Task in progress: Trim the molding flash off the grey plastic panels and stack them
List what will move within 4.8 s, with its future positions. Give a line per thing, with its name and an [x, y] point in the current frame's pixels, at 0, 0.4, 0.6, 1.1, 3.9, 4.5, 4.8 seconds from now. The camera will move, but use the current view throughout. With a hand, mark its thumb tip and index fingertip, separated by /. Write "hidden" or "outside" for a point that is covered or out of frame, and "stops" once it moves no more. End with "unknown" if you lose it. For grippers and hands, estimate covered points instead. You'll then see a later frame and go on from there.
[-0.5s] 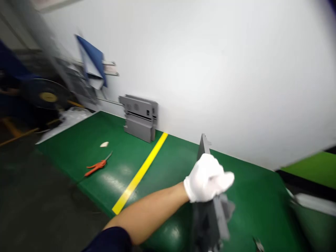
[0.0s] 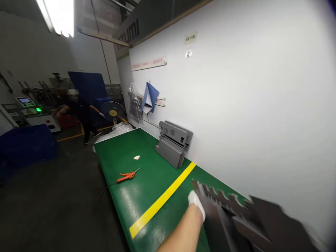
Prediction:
cream-handled utility knife: hidden hidden outside outside outside outside [277, 212]

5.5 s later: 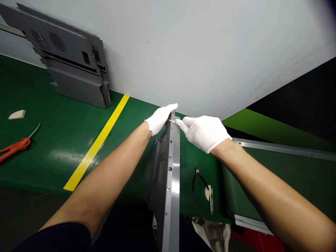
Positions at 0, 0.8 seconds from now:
cream-handled utility knife: [176, 122] [178, 131]
right hand: [177, 122]/[188, 130] [179, 132]/[192, 138]

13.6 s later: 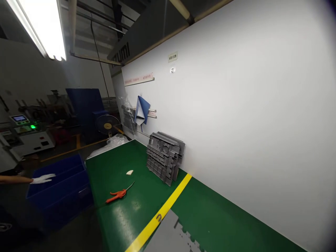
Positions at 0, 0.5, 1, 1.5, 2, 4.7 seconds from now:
grey plastic panel: [171, 239] [171, 239] [171, 239] outside [178, 239] hidden

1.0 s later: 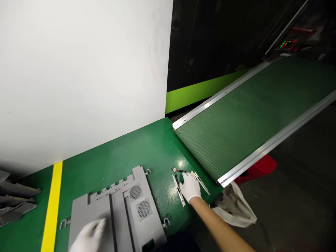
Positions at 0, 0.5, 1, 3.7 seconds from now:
grey plastic panel: [117, 220] [112, 225] [106, 215] hidden
black-handled cutting pliers: [179, 175] [179, 174] [180, 171] [167, 197]
left hand: [107, 218]/[107, 219] [171, 230]/[163, 223] [159, 195]/[151, 197] unknown
right hand: [182, 183]/[182, 175] [186, 171]/[184, 173] [184, 176]/[183, 172] [167, 204]/[174, 210]

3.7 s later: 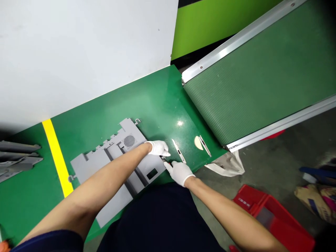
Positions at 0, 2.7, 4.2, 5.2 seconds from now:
black-handled cutting pliers: [166, 161] [189, 173] [149, 143] [150, 141]
right hand: [166, 164]/[172, 167] [187, 186]/[182, 177] [147, 145]/[153, 151] [148, 141]/[153, 149]

